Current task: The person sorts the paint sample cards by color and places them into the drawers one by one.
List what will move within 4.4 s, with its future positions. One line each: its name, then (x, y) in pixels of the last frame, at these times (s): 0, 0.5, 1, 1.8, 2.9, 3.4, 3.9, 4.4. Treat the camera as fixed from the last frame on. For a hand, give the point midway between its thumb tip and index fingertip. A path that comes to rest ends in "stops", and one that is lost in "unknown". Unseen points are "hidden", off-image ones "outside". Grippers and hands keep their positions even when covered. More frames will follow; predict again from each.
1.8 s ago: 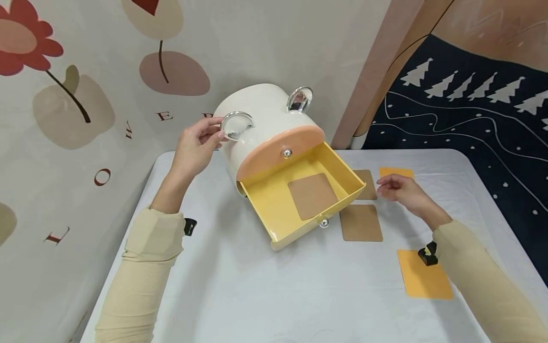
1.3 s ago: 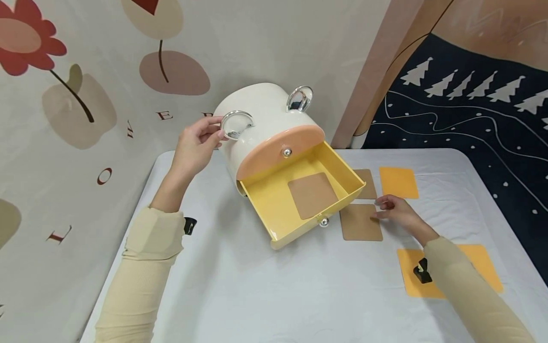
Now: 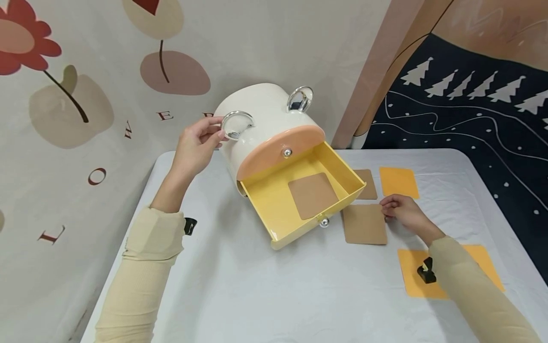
brown paint sample card: (365, 224) (396, 189) (394, 151) (323, 179) (310, 189) stops
right hand: (376, 207) (407, 173) (406, 130) (329, 151) (370, 156) (370, 176) (366, 187) (365, 192)

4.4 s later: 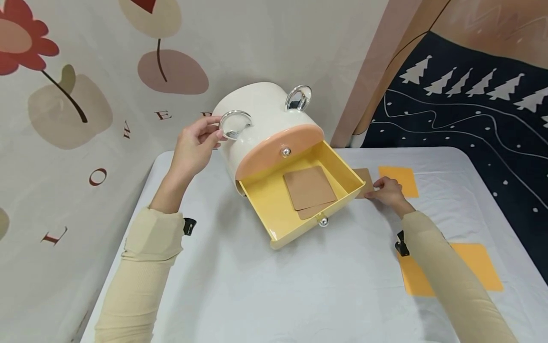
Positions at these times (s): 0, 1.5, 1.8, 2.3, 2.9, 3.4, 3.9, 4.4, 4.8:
brown paint sample card: (365, 183) (371, 176) (386, 154) (352, 147) (324, 170) (312, 192) stops
right hand: (364, 191) (387, 180) (404, 161) (375, 152) (346, 169) (341, 172) (357, 176) (332, 221) (325, 222)

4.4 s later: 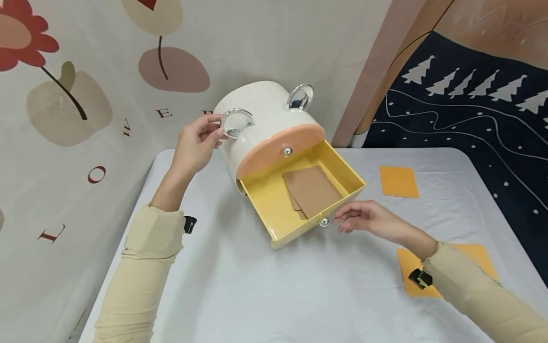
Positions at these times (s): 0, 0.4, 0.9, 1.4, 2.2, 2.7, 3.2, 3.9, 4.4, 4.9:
yellow drawer: (302, 192) (302, 192) (294, 185) (285, 175) (282, 171) stops
green drawer: hidden hidden hidden (279, 190) (279, 190) (281, 188) (287, 190) (297, 206) stops
right hand: (333, 221) (326, 222) (310, 205) (291, 180) (283, 188) (280, 191) (291, 204) (313, 239) (320, 239) (359, 206)

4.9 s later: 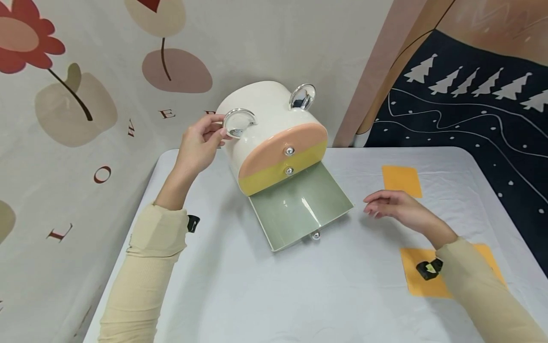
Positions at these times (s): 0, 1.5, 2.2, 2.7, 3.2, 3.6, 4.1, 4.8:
orange paint sample card: (486, 260) (476, 268) (475, 268) (467, 247) (457, 223) (395, 193) (333, 189) (302, 211)
right hand: (362, 205) (485, 251) (486, 255) unknown

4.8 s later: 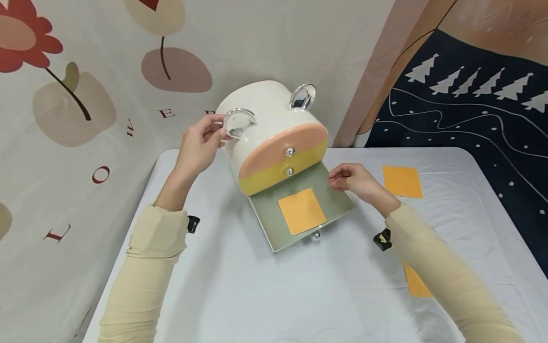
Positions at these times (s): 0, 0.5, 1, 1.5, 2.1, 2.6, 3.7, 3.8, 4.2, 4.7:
orange paint sample card: (416, 282) (416, 282) (416, 282) (416, 282) (429, 274) (429, 275) (417, 225) (412, 216) (377, 184) (319, 195)
right hand: (324, 180) (375, 191) (420, 222) (431, 249) (430, 255) (432, 257) (425, 200) (420, 190) (382, 159) (325, 170)

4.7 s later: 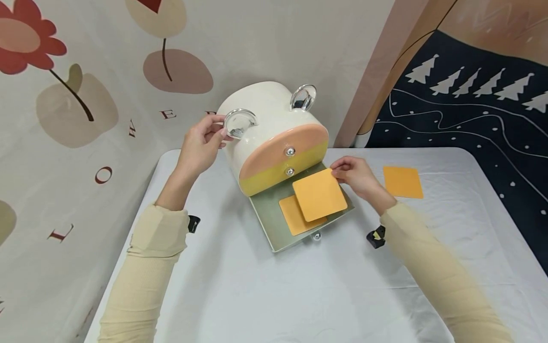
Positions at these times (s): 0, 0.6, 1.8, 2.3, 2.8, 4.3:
orange paint sample card: (319, 195) (302, 214) stops
orange paint sample card: (403, 182) (403, 182) (400, 179) (400, 179) (403, 181) (315, 194)
right hand: (325, 170) (335, 173) (396, 185) (400, 188) (403, 190) (316, 202)

